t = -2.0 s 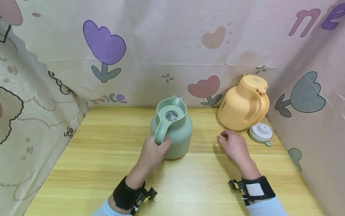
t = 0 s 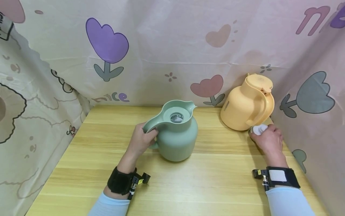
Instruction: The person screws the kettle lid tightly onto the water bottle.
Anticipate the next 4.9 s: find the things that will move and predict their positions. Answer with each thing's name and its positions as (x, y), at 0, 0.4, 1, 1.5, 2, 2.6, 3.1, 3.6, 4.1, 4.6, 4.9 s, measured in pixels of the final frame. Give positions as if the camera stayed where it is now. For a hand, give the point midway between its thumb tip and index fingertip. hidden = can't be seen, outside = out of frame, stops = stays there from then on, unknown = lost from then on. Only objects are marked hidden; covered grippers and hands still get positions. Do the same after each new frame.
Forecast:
green and white kettle lid: (259, 131) (252, 138) (218, 138) (217, 138) (217, 134) (214, 121) (208, 113) (207, 104) (180, 103) (173, 109) (173, 111)
right hand: (266, 132) (259, 139) (225, 139) (223, 142) (223, 136) (223, 123) (219, 113) (219, 102) (183, 97) (171, 108) (170, 109)

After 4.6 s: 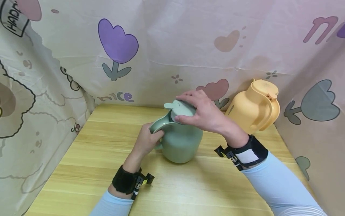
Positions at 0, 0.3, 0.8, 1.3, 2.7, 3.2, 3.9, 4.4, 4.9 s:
right hand: (178, 109) (177, 111) (180, 110) (184, 110) (188, 107) stops

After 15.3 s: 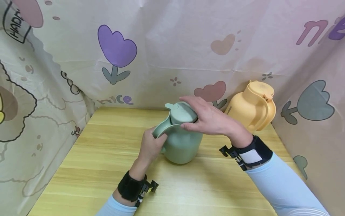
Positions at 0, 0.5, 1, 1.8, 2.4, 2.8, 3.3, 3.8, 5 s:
left hand: (167, 138) (165, 138) (166, 138) (169, 141) (171, 142) (176, 144) stops

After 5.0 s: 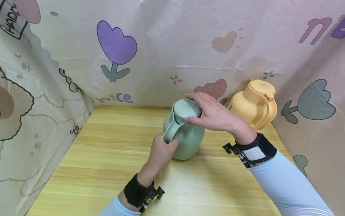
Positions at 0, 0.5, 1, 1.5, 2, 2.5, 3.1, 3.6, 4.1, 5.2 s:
left hand: (176, 143) (177, 143) (176, 143) (177, 143) (177, 142) (177, 143) (176, 143) (176, 142) (176, 142) (186, 139)
right hand: (188, 108) (188, 109) (188, 109) (188, 109) (187, 110) (186, 109) (194, 110) (192, 113) (191, 112) (197, 112)

